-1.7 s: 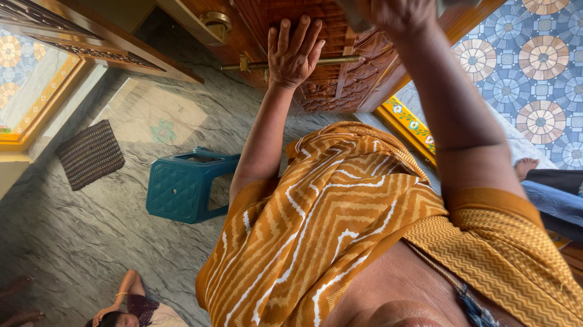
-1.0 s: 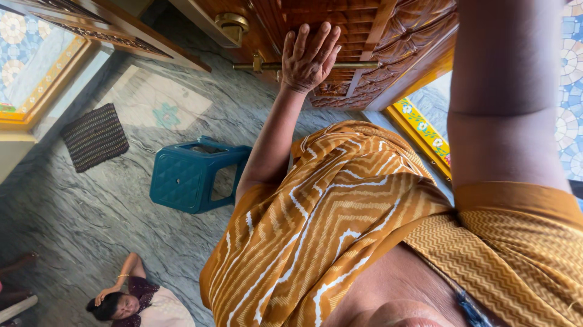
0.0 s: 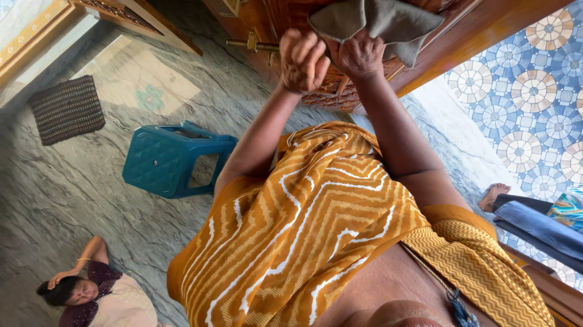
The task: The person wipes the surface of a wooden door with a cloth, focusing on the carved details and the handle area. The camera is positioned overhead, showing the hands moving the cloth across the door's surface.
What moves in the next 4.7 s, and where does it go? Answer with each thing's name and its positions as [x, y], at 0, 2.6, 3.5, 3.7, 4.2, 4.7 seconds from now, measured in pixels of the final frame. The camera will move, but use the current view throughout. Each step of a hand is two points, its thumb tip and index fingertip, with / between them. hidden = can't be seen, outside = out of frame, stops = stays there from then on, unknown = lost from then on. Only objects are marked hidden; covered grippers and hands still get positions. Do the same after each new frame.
grey cleaning cloth: [373, 25] outside [283, 31] [280, 38] [283, 31] [273, 25]
left hand: [327, 60]/[322, 46] outside [301, 17]/outside [297, 23]/[283, 2] [278, 14]/[228, 1] [248, 3]/outside
right hand: [329, 37]/[345, 32] [372, 22]/outside [368, 10]/outside stops

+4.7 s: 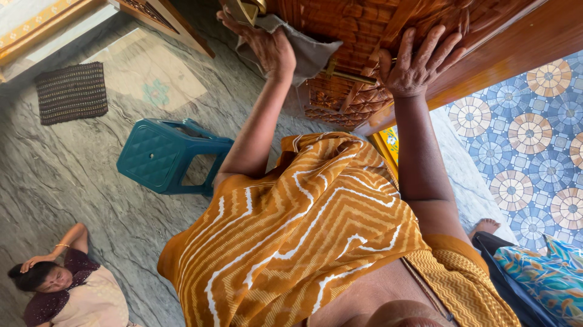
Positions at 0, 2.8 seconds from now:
grey cleaning cloth: [293, 49] outside
left hand: [275, 26]/[228, 14] outside
right hand: [385, 53]/[413, 29] [372, 58]/[400, 35]

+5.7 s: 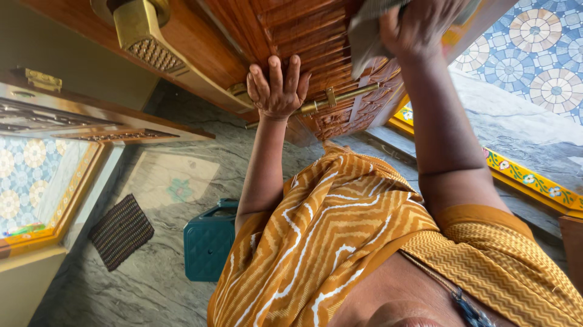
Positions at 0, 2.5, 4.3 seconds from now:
grey cleaning cloth: hidden [363, 34] [285, 36]
left hand: [307, 75]/[295, 56] [299, 73]/[290, 53] [289, 99]/[276, 85]

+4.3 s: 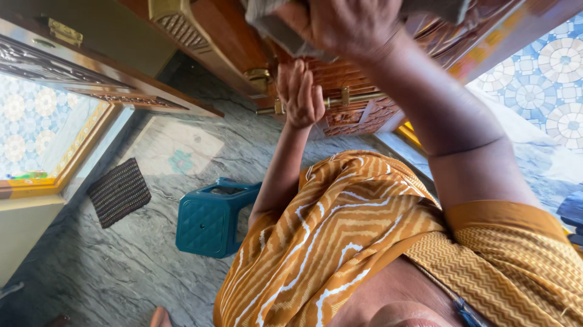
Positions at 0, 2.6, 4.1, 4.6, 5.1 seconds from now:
grey cleaning cloth: [337, 16] [271, 62] [309, 62] [299, 43] [286, 19]
left hand: [318, 86]/[309, 69] [278, 36]/[235, 16] [351, 53]/[335, 52] unknown
right hand: [302, 30]/outside [366, 84]/[380, 61] [362, 71]/[368, 46] [356, 73]/[364, 49] [350, 75]/[358, 49]

